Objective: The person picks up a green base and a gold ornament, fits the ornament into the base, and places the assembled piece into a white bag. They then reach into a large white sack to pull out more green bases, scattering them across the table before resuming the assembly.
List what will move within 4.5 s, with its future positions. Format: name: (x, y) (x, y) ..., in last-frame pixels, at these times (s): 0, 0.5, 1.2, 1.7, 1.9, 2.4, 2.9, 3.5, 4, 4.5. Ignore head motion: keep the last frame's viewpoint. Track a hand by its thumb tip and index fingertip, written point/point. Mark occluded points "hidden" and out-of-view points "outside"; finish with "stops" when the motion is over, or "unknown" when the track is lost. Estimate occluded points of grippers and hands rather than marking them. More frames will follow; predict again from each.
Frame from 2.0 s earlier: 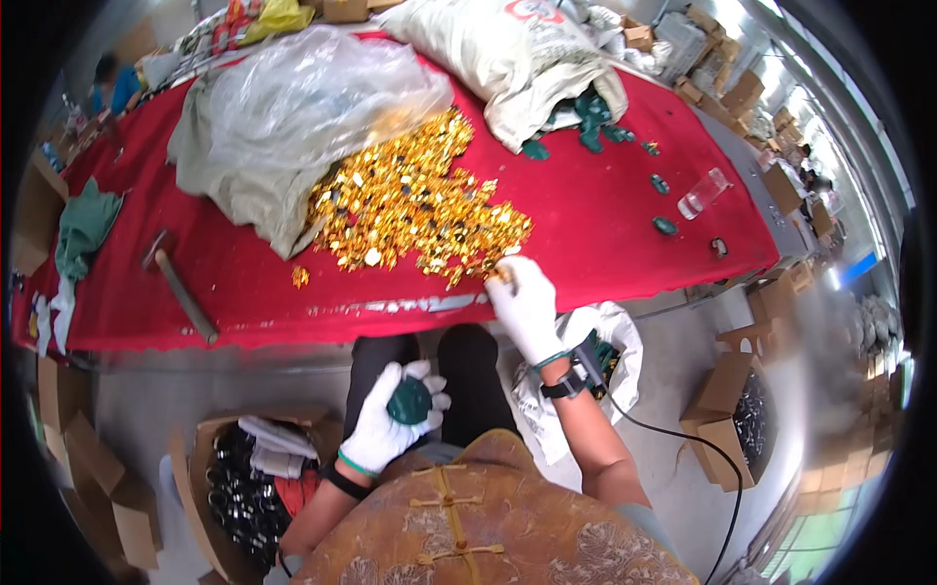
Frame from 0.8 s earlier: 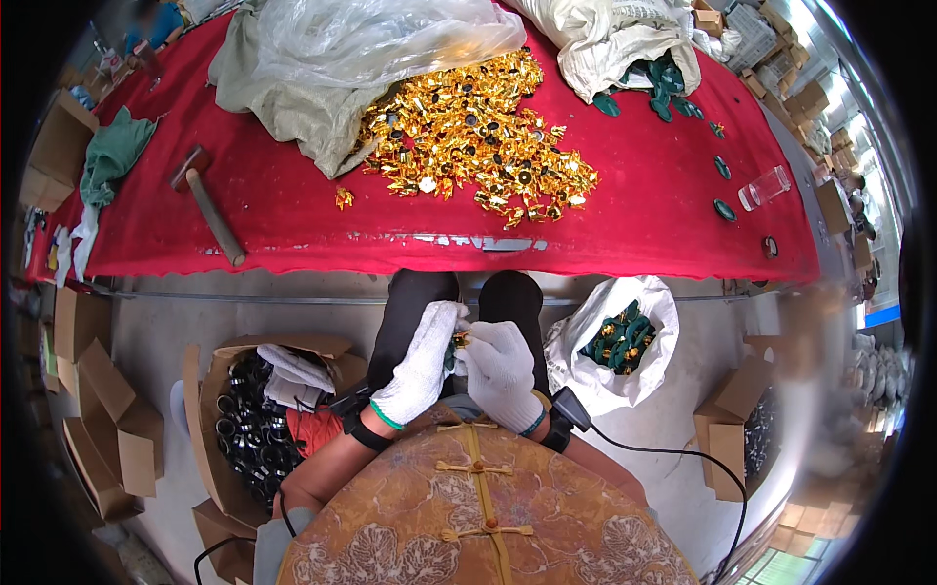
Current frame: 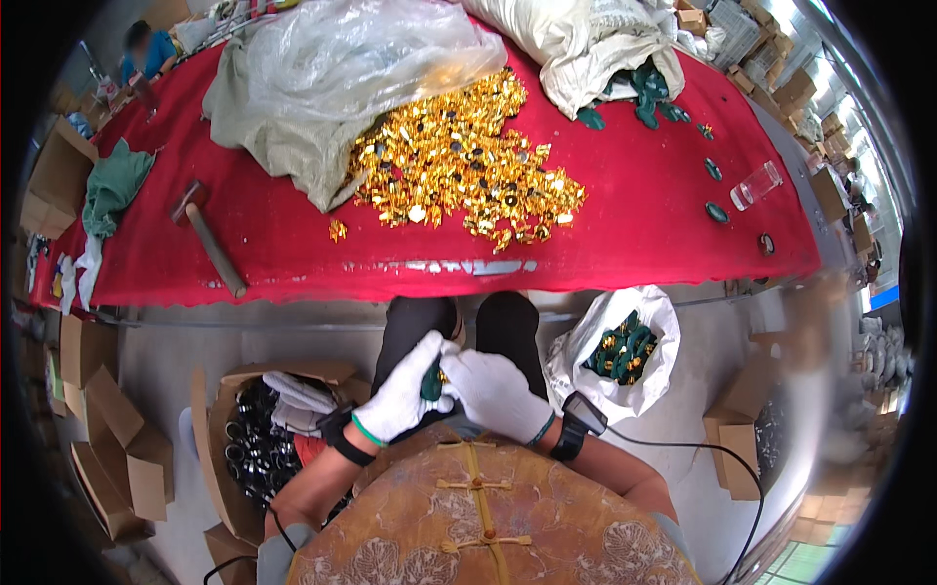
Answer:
dark green round base: (432, 383) hidden hidden (447, 400) (448, 393) (451, 375) (454, 359) (443, 367) (434, 372) hidden
left hand: (435, 336)/(453, 352) (457, 356)/(463, 355) (458, 362)/(457, 354) (466, 410)/(479, 381) (468, 377)/(472, 355) (466, 373)/(475, 353) (467, 369)/(470, 343) (456, 385)/(468, 366) (432, 341)/(446, 353) (454, 392)/(466, 373)
right hand: (455, 385)/(447, 366) (453, 388)/(458, 362) (451, 388)/(460, 382) (439, 419)/(432, 416) (436, 392)/(436, 386) (446, 403)/(437, 398) (437, 385)/(445, 379) (443, 404)/(443, 408) (439, 377)/(453, 362) (440, 407)/(442, 412)

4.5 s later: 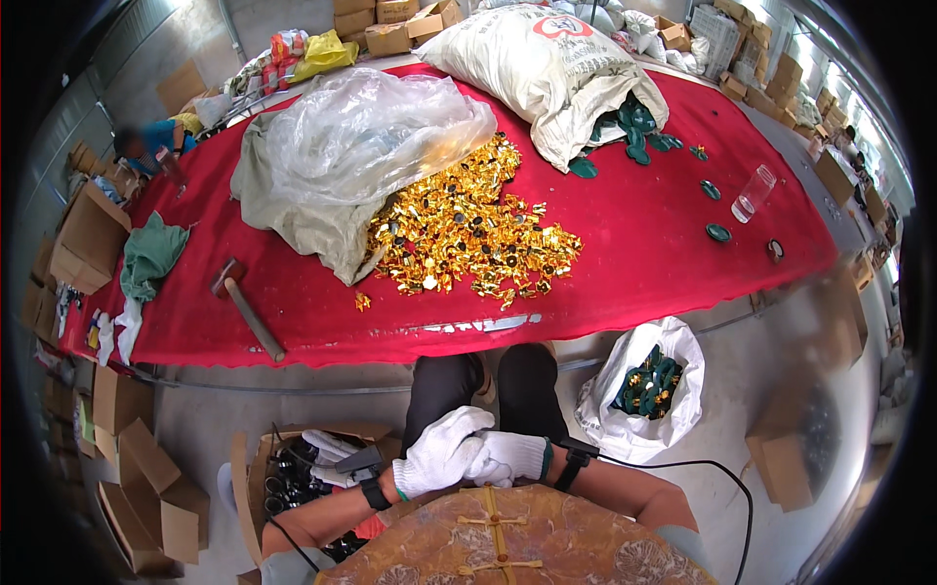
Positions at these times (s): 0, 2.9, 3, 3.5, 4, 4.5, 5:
small gold ornament: hidden (454, 465) (454, 464) (456, 447) (455, 453) (455, 445) (483, 439)
left hand: (473, 436)/(484, 419) (444, 458)/(453, 448) (446, 460)/(454, 450) (431, 421)/(456, 423) (440, 434)/(459, 430) (451, 432)/(455, 424) (474, 427)/(486, 421)
right hand: (466, 454)/(468, 458) (447, 467)/(459, 456) (448, 469)/(458, 458) (456, 461)/(472, 444) (450, 461)/(453, 446) (456, 451)/(457, 438) (478, 445)/(475, 445)

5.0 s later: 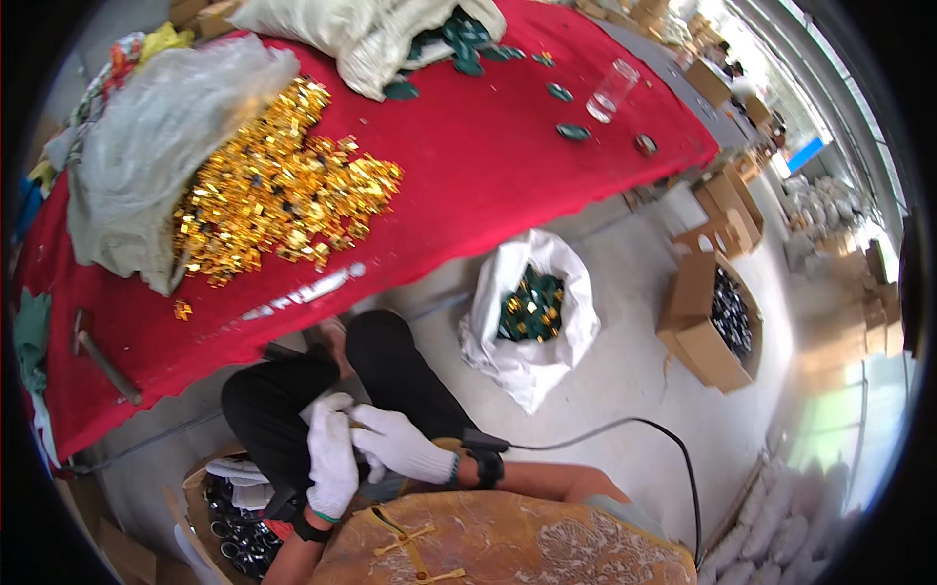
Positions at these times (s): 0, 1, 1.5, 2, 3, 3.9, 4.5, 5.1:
dark green round base: hidden (343, 445) (330, 421) (340, 429) (344, 435) (348, 436) hidden hidden
small gold ornament: hidden (393, 206) (337, 407) (344, 419) (358, 419) (349, 430) hidden hidden
left hand: (336, 417)/(350, 404) (310, 411)/(350, 415) (288, 386)/(333, 375) (300, 396)/(338, 386) (309, 401)/(346, 403) (312, 404)/(348, 401) (338, 413)/(344, 403) (337, 424)/(354, 421)
right hand: (352, 434)/(350, 433) (396, 210)/(399, 208) (354, 414)/(350, 409) (358, 426)/(353, 422) (369, 422)/(368, 420) (361, 439)/(355, 435) (348, 435)/(352, 426) (350, 437)/(356, 445)

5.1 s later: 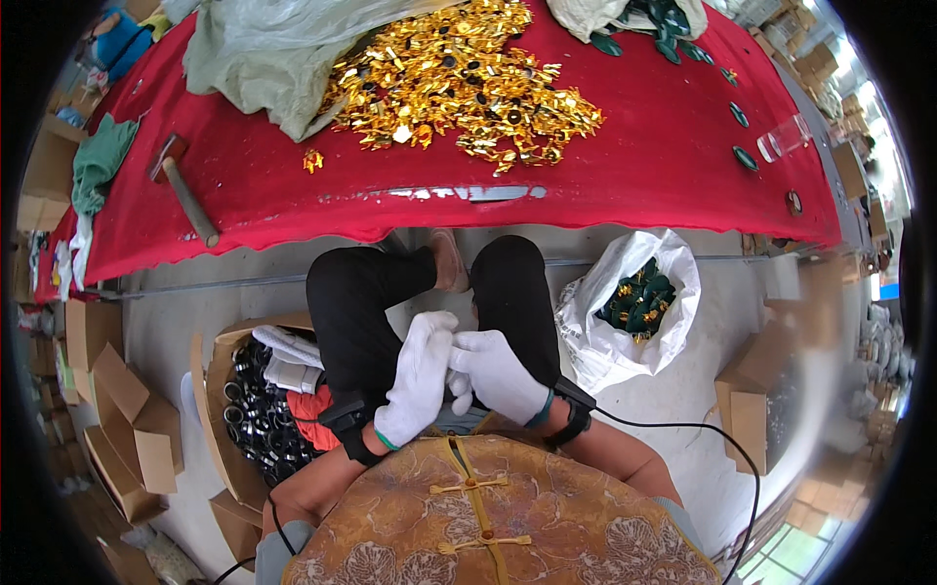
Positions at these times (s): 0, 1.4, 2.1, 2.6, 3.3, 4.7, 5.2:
left hand: (442, 336)/(457, 340) (449, 360)/(461, 337) (442, 364)/(452, 345) (431, 341)/(447, 329) (442, 352)/(451, 339) (458, 363)/(467, 345) (452, 366)/(466, 345)
right hand: (446, 354)/(446, 364) (442, 375)/(437, 378) (440, 369)/(426, 371) (430, 365)/(433, 369) (429, 386)/(430, 396) (446, 364)/(440, 378) (444, 376)/(434, 381)

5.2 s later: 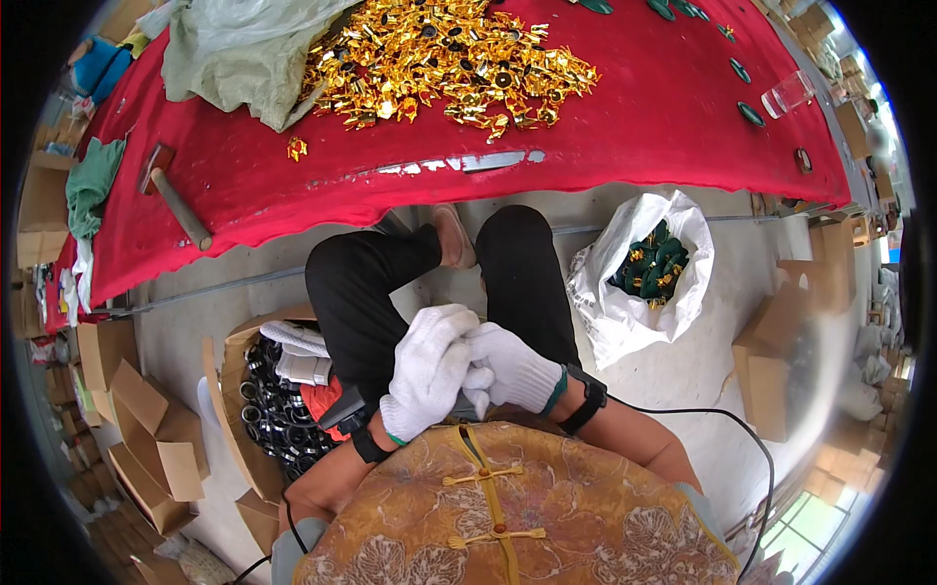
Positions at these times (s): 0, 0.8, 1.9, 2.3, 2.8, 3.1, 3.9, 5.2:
left hand: (459, 348)/(472, 325) (443, 324)/(463, 319) (455, 338)/(467, 318) (417, 302)/(456, 305) (420, 300)/(456, 302) (444, 326)/(459, 313) (440, 320)/(459, 315) (387, 271)/(401, 266)
right hand: (452, 358)/(443, 364) (442, 354)/(444, 343) (453, 325)/(448, 354) (433, 359)/(440, 335) (437, 353)/(439, 330) (444, 337)/(440, 349) (441, 342)/(433, 351) (682, 270)/(701, 254)

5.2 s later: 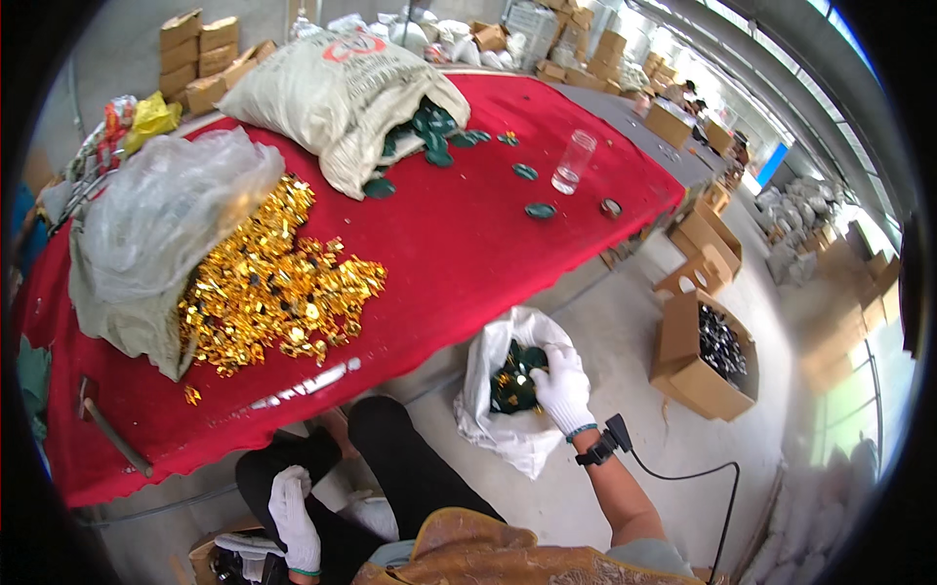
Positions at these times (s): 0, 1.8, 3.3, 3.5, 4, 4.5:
bunch of dark green bases: (430, 130) (451, 128) (400, 188) (408, 178) (399, 198) (407, 233)
left hand: (290, 479)/(300, 472) (282, 393)/(272, 367) (274, 400)/(262, 374) (275, 390)/(265, 364) (274, 388)/(262, 363) (274, 394)/(264, 371)
right hand: (536, 374)/(547, 351) (397, 115)/(391, 116) (355, 155)/(353, 147) (388, 165)/(381, 149) (407, 235)/(383, 199) (409, 180)/(405, 181)

